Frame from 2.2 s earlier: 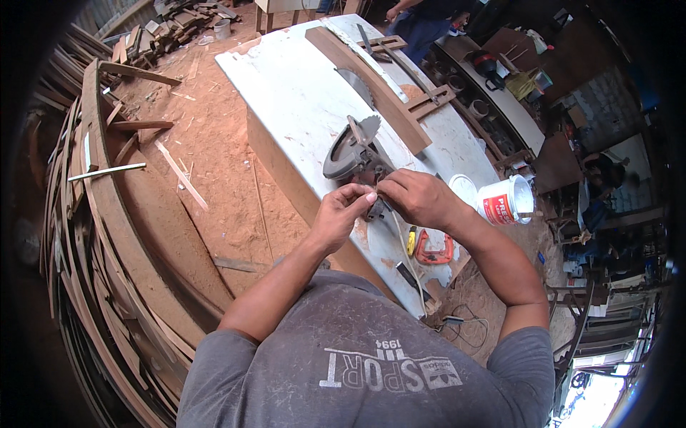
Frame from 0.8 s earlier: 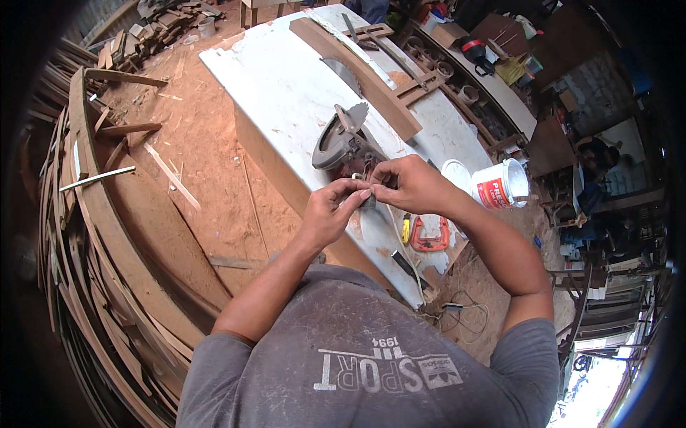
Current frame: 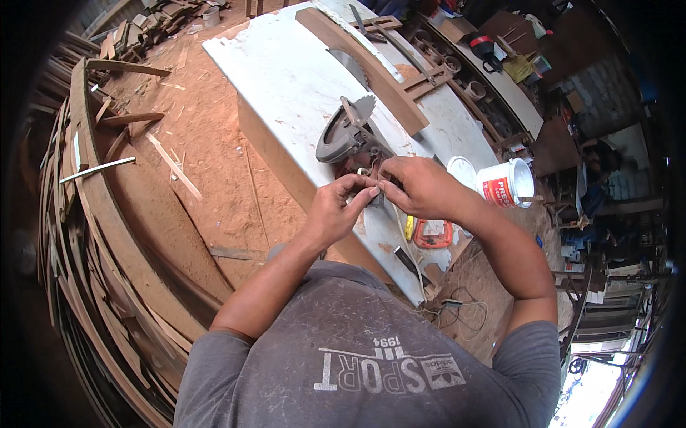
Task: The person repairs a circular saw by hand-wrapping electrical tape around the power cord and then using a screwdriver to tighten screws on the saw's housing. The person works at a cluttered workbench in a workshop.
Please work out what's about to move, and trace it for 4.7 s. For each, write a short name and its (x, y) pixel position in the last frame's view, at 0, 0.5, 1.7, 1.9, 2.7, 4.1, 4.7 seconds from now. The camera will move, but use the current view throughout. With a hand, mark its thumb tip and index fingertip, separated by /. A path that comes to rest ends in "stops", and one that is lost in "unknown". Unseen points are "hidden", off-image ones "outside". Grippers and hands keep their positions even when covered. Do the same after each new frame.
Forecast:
right hand: (383, 185)/(389, 181) (390, 191)/(385, 175) (396, 190)/(386, 182) (385, 192)/(386, 183) (384, 192)/(388, 192) (380, 196)/(380, 183) (380, 193)/(373, 182)

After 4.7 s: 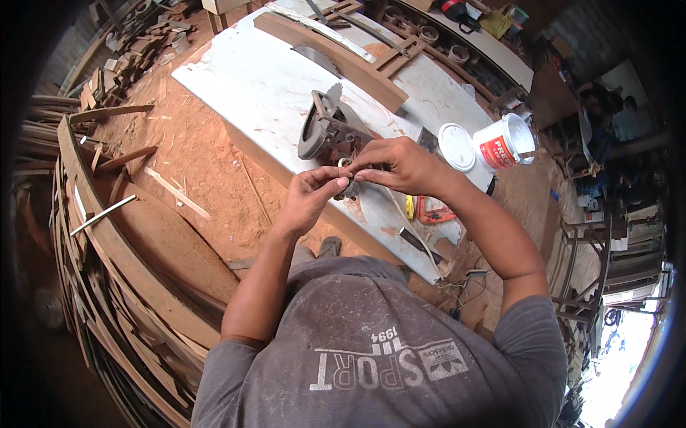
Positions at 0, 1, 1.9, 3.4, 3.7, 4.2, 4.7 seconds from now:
small black wired switch: (349, 186) (353, 184) (351, 186) (325, 181) (330, 177) (341, 171) (346, 172)
left hand: (346, 179)/(350, 175) (351, 172)/(342, 166) (350, 175)/(342, 167) (312, 175)/(319, 169) (320, 170)/(326, 164) (333, 165)/(341, 160) (337, 166)/(343, 163)
right hand: (362, 179)/(353, 170) (363, 173)/(356, 166) (363, 174)/(352, 169) (340, 167)/(332, 162) (348, 168)/(343, 160) (357, 168)/(357, 155) (362, 169)/(362, 160)

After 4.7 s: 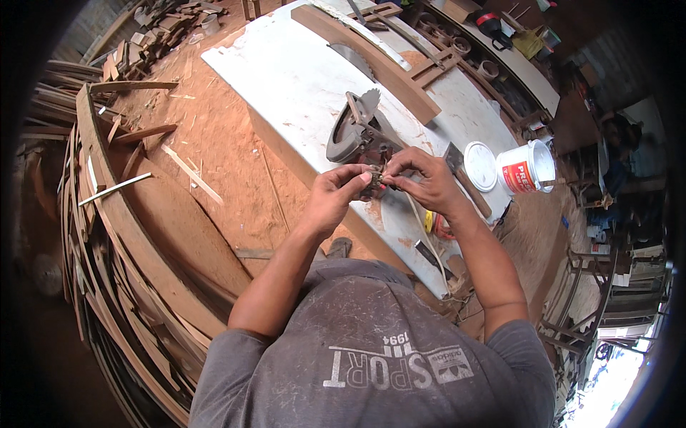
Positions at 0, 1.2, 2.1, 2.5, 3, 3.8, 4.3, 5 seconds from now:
yellow-handled screwdriver: (429, 218) (429, 218) (429, 218) (440, 204) (442, 254) (443, 248) (443, 241) (452, 243)
small black wired switch: (374, 181) (376, 183) (359, 191) (353, 198) (352, 206) stops
left hand: (367, 174)/(372, 171) (373, 171)/(376, 170) (359, 178)/(359, 175) (349, 188)/(347, 183) (346, 200)/(343, 192) (342, 202)/(343, 194) (345, 204)/(347, 195) (352, 216)/(349, 200)
right hand: (391, 180)/(392, 171) (392, 179)/(389, 170) (429, 203)/(438, 204) (422, 214)/(432, 214) (424, 282)/(423, 258) (421, 277)/(419, 251) (428, 284)/(423, 253) (429, 269)/(433, 255)

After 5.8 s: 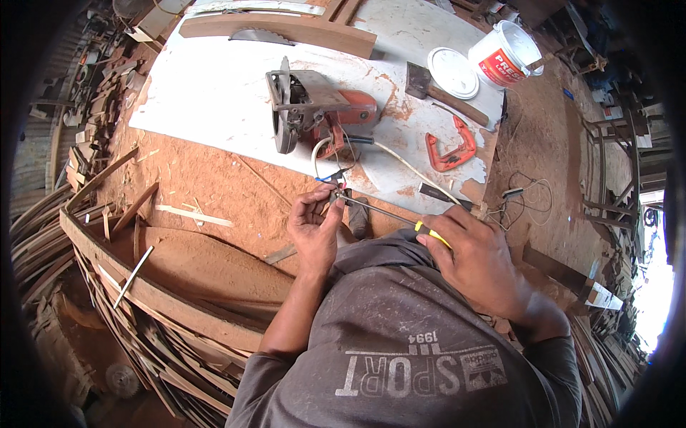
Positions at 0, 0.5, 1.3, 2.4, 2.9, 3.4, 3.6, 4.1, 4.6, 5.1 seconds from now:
yellow-handled screwdriver: (420, 227) (425, 214) (425, 202) (421, 193) (424, 186) (413, 201) (414, 203) (401, 206) (404, 213) (403, 212)
left hand: (338, 202)/(324, 196) (343, 198)/(329, 195) (343, 196)/(327, 196) (345, 194)/(331, 192) (344, 194)/(333, 190) (347, 197)/(335, 191) (341, 193)/(331, 186) stops
right hand: (426, 242)/(429, 229) (431, 231)/(432, 204) (426, 212)/(431, 189) (424, 200)/(434, 182) (431, 198)/(436, 178) (423, 215)/(417, 200) (417, 214)/(409, 198) (413, 218)/(401, 199) (416, 226)/(407, 207) (414, 226)/(406, 206)

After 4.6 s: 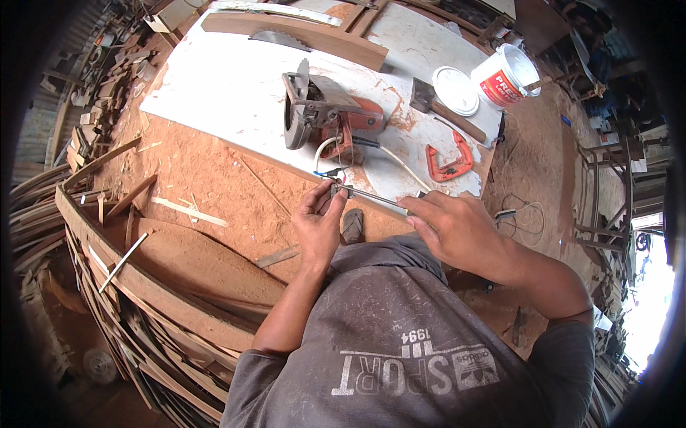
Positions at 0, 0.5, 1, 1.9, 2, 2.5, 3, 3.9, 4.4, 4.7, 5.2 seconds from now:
yellow-handled screwdriver: (406, 208) (406, 206) (404, 203) (398, 222) (397, 227) (407, 134) stops
small black wired switch: (339, 189) (341, 189) (339, 188) (328, 194) (328, 192) (288, 181) (292, 170) (327, 152) (327, 156) (332, 147) (330, 146)
white power cord: (406, 170) (406, 170) (406, 170) (406, 170) (406, 170) (406, 170) (400, 156) (384, 195) (370, 229) stops
left hand: (342, 192)/(332, 182) (343, 191)/(333, 180) (342, 190)/(334, 181) (333, 197)/(326, 184) (331, 197)/(327, 183) (294, 182)/(291, 169) (298, 173)/(293, 162) (319, 150)/(320, 141) (324, 162)/(320, 149) (331, 156)/(325, 145) (329, 152)/(323, 144)
right hand: (416, 222)/(409, 204) (415, 221)/(408, 203) (418, 222)/(407, 201) (401, 216)/(388, 221) (400, 227)/(387, 232) (405, 142)/(410, 128) (394, 156)/(394, 150) (372, 166)/(369, 139) (350, 157)/(338, 147) (356, 164)/(347, 150) (351, 93)/(358, 87)

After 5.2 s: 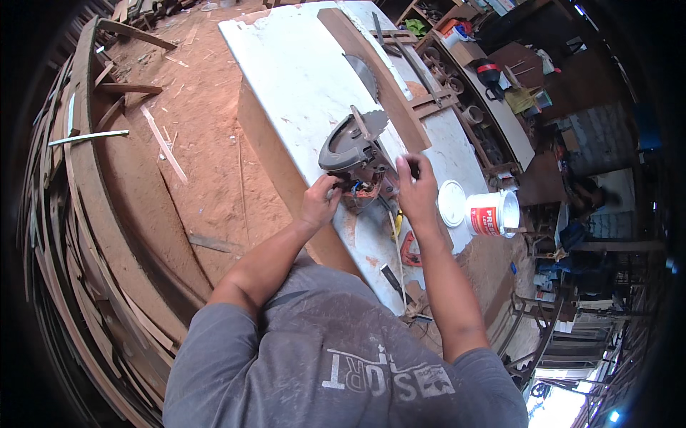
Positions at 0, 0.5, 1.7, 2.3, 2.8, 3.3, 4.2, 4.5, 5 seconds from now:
circular saw: (357, 151) (357, 151) (353, 148) (384, 161) (374, 163) (361, 158) (360, 158) (369, 159) (372, 164)
white power cord: (398, 248) (397, 220) hidden (385, 245) (385, 245) (380, 230) (375, 227) hidden hidden
left hand: (339, 189)/(340, 180) (334, 192)/(335, 182) (336, 201)/(335, 187) (348, 208)/(364, 198) (362, 212)/(368, 202) (356, 215)/(359, 196) (350, 214)/(353, 192) (359, 212)/(363, 190) (357, 212)/(359, 192)
right hand: (398, 161)/(402, 160) (392, 212)/(396, 203) (341, 148)/(371, 150) (451, 173)/(429, 183) (435, 168)/(419, 174) (376, 228)/(383, 221) (388, 223)/(388, 219) (393, 215)/(396, 208) (383, 219)/(392, 212)

